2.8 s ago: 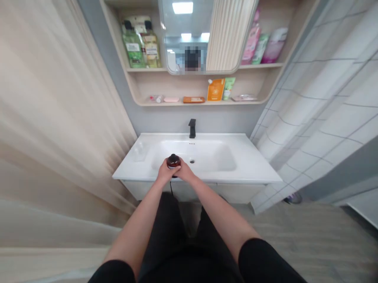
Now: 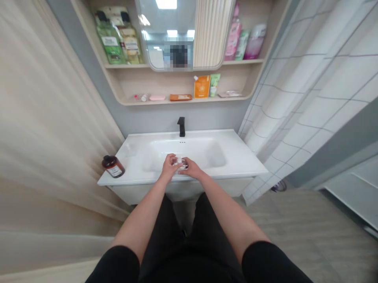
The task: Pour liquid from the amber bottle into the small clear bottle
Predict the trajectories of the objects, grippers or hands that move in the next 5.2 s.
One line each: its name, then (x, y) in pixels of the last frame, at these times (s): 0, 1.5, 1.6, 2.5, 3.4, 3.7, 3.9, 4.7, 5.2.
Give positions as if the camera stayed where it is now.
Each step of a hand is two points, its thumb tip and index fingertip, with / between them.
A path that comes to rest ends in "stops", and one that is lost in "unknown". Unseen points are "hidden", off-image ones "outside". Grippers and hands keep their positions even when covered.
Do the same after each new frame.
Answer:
amber bottle: (114, 167) (114, 167) (114, 167) (114, 167) (114, 167) (114, 167) (114, 167) (105, 167) (165, 181)
small clear bottle: (180, 165) (180, 168) (180, 168) (180, 167) (227, 158) (241, 156) stops
white pump top with tube: (178, 160) (175, 155) (173, 156) hidden hidden hidden hidden (127, 172) (127, 172)
black bottle cap: (107, 159) (107, 159) (107, 159) (107, 159) (107, 159) (107, 159) (107, 159) (98, 160) (163, 169)
left hand: (183, 165)/(176, 155) (178, 158)/(179, 155) (176, 159)/(176, 156) (133, 172)/(132, 172) (167, 168)/(164, 171) (167, 168)/(163, 172) (163, 167)/(163, 166) (115, 165)/(100, 166) (174, 185)/(165, 173)

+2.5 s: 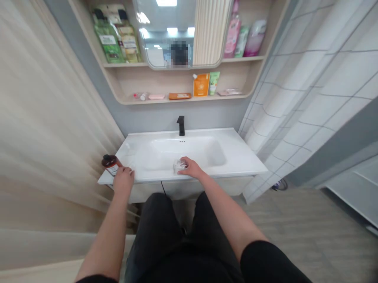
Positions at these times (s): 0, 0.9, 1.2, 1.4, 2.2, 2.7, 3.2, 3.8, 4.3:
amber bottle: (112, 165) (112, 165) (112, 165) (112, 165) (105, 166) (164, 180) (187, 190) stops
small clear bottle: (180, 166) (226, 157) (241, 154) stops
black bottle cap: (106, 157) (106, 157) (106, 157) (106, 157) (98, 159) (162, 168) (184, 182) stops
left hand: (133, 171)/(132, 171) (166, 167)/(164, 170) (166, 167)/(163, 171) (163, 166)/(163, 165) (115, 164)/(100, 165) (173, 184)/(164, 172) (183, 184)/(189, 179) (185, 182)/(183, 170) (185, 185)/(183, 172)

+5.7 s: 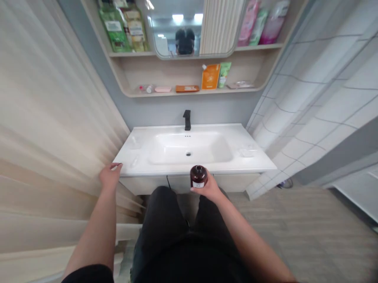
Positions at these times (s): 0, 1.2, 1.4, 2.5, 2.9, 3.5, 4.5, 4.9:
amber bottle: (198, 177) (174, 157) (167, 151) (178, 148) stops
small clear bottle: (247, 151) (247, 151) (247, 151) (190, 148) (191, 150) stops
left hand: (122, 165)/(119, 166) (183, 162)/(176, 154) (175, 156)/(168, 148) (182, 154)/(178, 144) (181, 155)/(180, 145) (177, 153)/(179, 144) stops
right hand: (191, 188)/(196, 170) (212, 158)/(217, 149) (243, 149)/(261, 143) (187, 155)/(190, 147) (188, 157)/(191, 148) stops

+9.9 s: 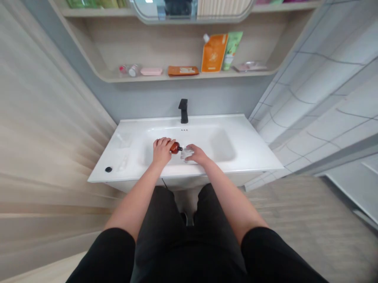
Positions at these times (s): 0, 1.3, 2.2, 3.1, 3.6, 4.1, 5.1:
amber bottle: (173, 147) (173, 147) (173, 147) (149, 138) (100, 149) (108, 153) (108, 153)
small clear bottle: (187, 153) (187, 153) (187, 154) (186, 151) (185, 151) (186, 150) (196, 168)
white pump top with tube: (122, 164) (122, 164) (122, 164) (122, 164) (122, 164) (122, 164) (159, 162)
left hand: (170, 149)/(176, 141) (170, 150)/(177, 141) (170, 150)/(176, 141) (157, 140)/(144, 132) (112, 150)/(94, 147) (113, 153)/(94, 148) (159, 162)/(160, 158)
right hand: (186, 159)/(186, 149) (186, 160)/(186, 149) (186, 160)/(186, 149) (184, 157)/(188, 146) (184, 157)/(188, 146) (185, 156)/(189, 145) (193, 176)/(198, 160)

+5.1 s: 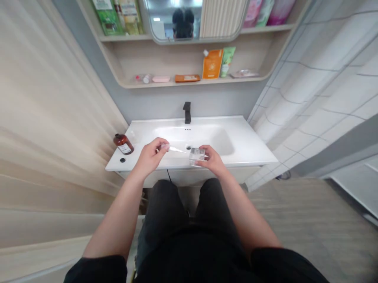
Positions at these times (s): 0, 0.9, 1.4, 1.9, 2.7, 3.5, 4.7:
small clear bottle: (197, 156) (197, 169) (196, 169) (201, 169) (199, 178) (238, 147) (242, 128)
white pump top with tube: (167, 147) (193, 161) (196, 161) (199, 162) (196, 167) (235, 141) (234, 129)
left hand: (168, 146)/(168, 145) (197, 168)/(199, 151) (195, 165)/(193, 142) (201, 172)/(197, 146) (200, 173)/(199, 154) (167, 153)/(165, 147) (167, 155)/(163, 155)
right hand: (195, 163)/(199, 150) (191, 176)/(198, 159) (193, 176)/(198, 157) (197, 178)/(202, 160) (196, 186)/(196, 164) (230, 148)/(240, 141) (235, 128)/(250, 124)

